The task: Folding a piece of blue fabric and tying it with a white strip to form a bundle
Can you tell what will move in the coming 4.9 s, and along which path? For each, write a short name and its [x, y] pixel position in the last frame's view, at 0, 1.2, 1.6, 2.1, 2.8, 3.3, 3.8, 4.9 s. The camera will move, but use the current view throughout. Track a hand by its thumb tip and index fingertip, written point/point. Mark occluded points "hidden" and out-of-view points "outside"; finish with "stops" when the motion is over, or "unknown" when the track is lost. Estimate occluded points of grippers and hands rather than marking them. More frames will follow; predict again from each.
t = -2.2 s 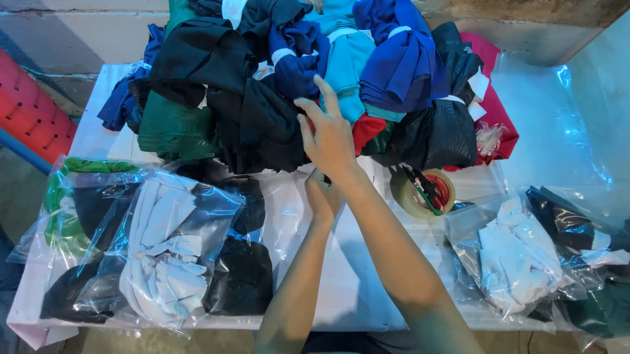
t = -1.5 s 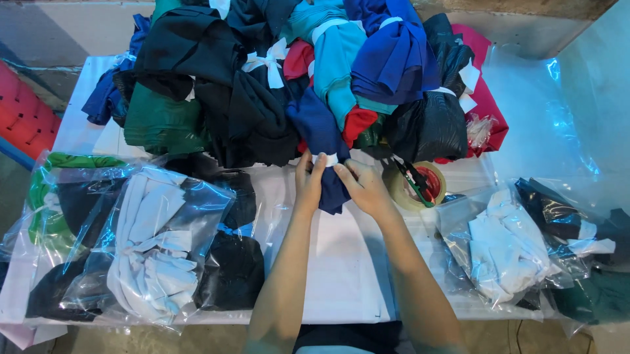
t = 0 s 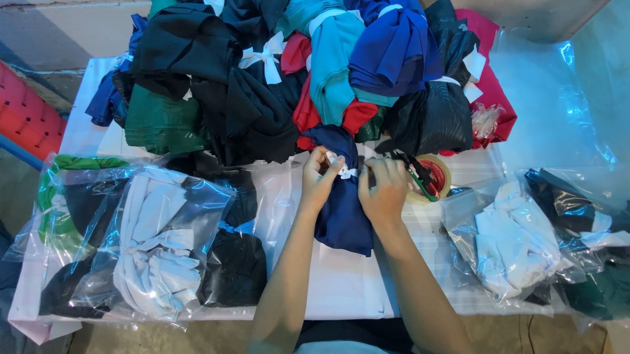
white fabric tie strip: [345, 172] [340, 176] [347, 170] [358, 168] [357, 163] [347, 163] [353, 161] [354, 163]
left hand: [342, 156]/[338, 157] [323, 159]/[327, 152] [344, 176]/[355, 161] [346, 172]/[353, 166] [351, 169]/[348, 172] [343, 158]/[347, 173] [344, 160]/[348, 163] [346, 173]/[349, 170]
right hand: [369, 164]/[366, 165] [336, 182]/[344, 171] [363, 161]/[358, 165] [388, 167]/[382, 165] [372, 160]/[365, 159] [349, 174]/[350, 169] [358, 163]/[358, 169] [375, 165]/[373, 167]

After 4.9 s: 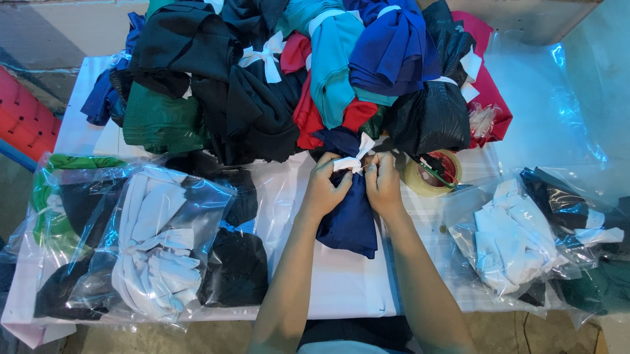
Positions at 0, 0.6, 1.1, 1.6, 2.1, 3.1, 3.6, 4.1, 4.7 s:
navy blue fabric: [348, 195] [348, 196] [351, 197] [351, 195] [353, 195] [342, 191] [318, 191] [342, 190] [343, 185]
white fabric tie strip: [355, 161] [353, 160] [360, 160] [359, 160] [363, 164] [378, 169] [390, 162] [386, 156] [386, 156]
left hand: [348, 172]/[350, 168] [344, 170]/[348, 167] [347, 168]/[350, 169] [349, 171]/[353, 167] [349, 168]/[347, 170] [331, 160]/[319, 148] [295, 165]/[297, 161] [337, 165]/[324, 145] [330, 154]/[333, 147]
right hand: [375, 164]/[373, 165] [365, 168]/[361, 170] [376, 163]/[374, 165] [370, 163]/[367, 165] [371, 160]/[370, 154] [392, 155]/[394, 154] [393, 166]/[388, 158] [357, 163]/[354, 169] [358, 166]/[348, 151]

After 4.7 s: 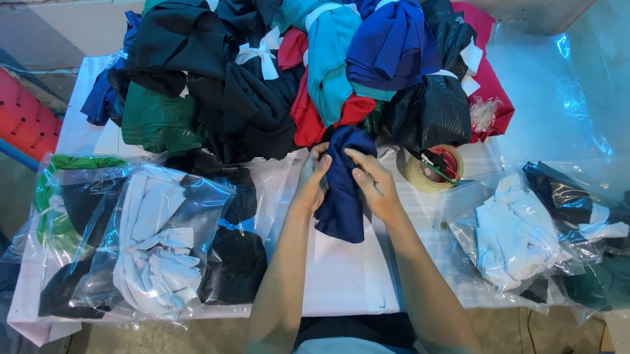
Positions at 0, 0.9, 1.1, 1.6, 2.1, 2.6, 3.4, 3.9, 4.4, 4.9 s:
navy blue fabric: [342, 183] [331, 184] [335, 183] [347, 185] [346, 184] [319, 178] [345, 186] [345, 192] [338, 181] [336, 191]
left hand: [328, 151]/[331, 144] [295, 156]/[314, 149] [292, 154]/[317, 144] [331, 155]/[328, 134] [325, 161]/[323, 141] [323, 162]/[314, 145] [336, 153]/[316, 145] [339, 165]/[348, 153] [303, 140]/[285, 150] [301, 153]/[321, 163]
right hand: [356, 163]/[346, 149] [356, 178]/[355, 151] [357, 160]/[386, 134] [388, 151]/[380, 147] [364, 159]/[369, 146] [366, 154]/[365, 171] [369, 151]/[371, 140] [376, 149]/[378, 143] [377, 160]/[378, 151] [334, 187]/[330, 196]

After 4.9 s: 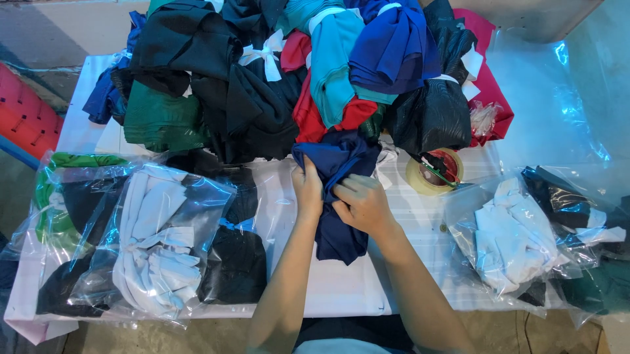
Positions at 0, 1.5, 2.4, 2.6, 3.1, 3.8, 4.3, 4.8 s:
navy blue fabric: [337, 192] [346, 196] [338, 189] [334, 190] [347, 200] [349, 200] [352, 196] [387, 170]
left hand: [303, 154]/[323, 164] [350, 159]/[346, 181] [284, 152]/[300, 147] [285, 155]/[303, 145] [360, 167]/[360, 181] [354, 186]/[372, 172] [357, 186]/[356, 144] [333, 183]/[340, 162]
right hand: [336, 187]/[332, 197] [367, 160]/[369, 142] [381, 160]/[392, 137] [376, 170]/[370, 156] [371, 170]/[364, 152] [367, 179]/[374, 137] [370, 153]/[374, 162] [433, 141]/[451, 143]

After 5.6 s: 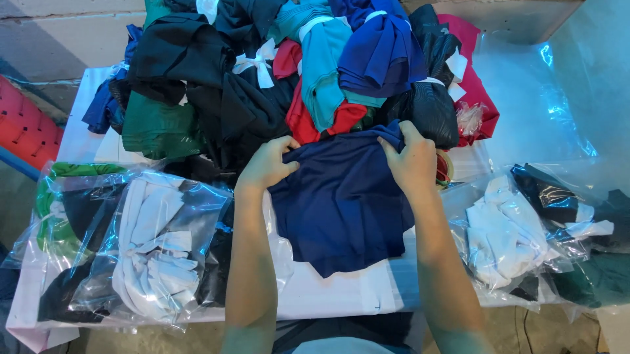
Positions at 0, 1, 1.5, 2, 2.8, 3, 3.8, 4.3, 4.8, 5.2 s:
left hand: [300, 165]/[302, 148] [297, 145]/[301, 150] [313, 154]/[317, 162] [311, 153]/[315, 157] [320, 165]/[320, 159] [321, 164]/[332, 168] [332, 162]/[334, 172] [325, 167]/[335, 172] [322, 161]/[330, 151] [320, 160]/[330, 161]
right hand: [382, 137]/[392, 131] [294, 210]/[307, 212] [311, 186]/[318, 202] [300, 219]/[311, 220] [360, 154]/[355, 157] [360, 154]/[356, 155] [338, 171]/[339, 166] [339, 164]/[335, 172] [304, 215]/[307, 205] [305, 200]/[310, 197]

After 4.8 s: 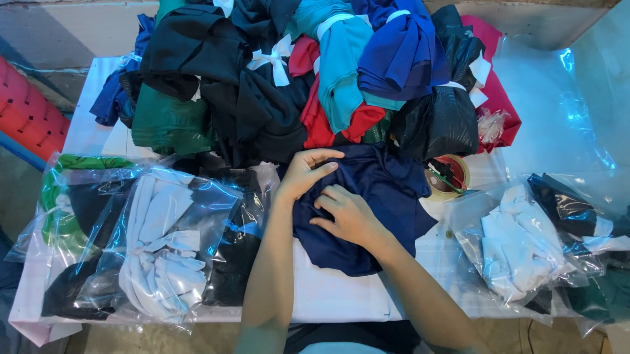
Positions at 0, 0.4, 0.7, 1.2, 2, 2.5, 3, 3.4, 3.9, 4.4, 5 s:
left hand: [336, 162]/[344, 153] [333, 161]/[343, 163] [333, 163]/[344, 163] [349, 176]/[351, 165] [344, 177]/[343, 146] [335, 168]/[331, 163] [329, 167]/[343, 173] [334, 166]/[344, 168] [338, 168]/[343, 170] [334, 169]/[341, 165] [333, 171]/[344, 176]
right hand: [315, 217]/[319, 208] [318, 203]/[324, 199] [316, 229]/[322, 230] [372, 162]/[362, 160] [375, 154]/[368, 155] [386, 149]/[381, 162] [331, 193]/[342, 196] [312, 231]/[318, 239] [325, 219]/[321, 224] [378, 155]/[373, 153] [355, 174]/[355, 165]

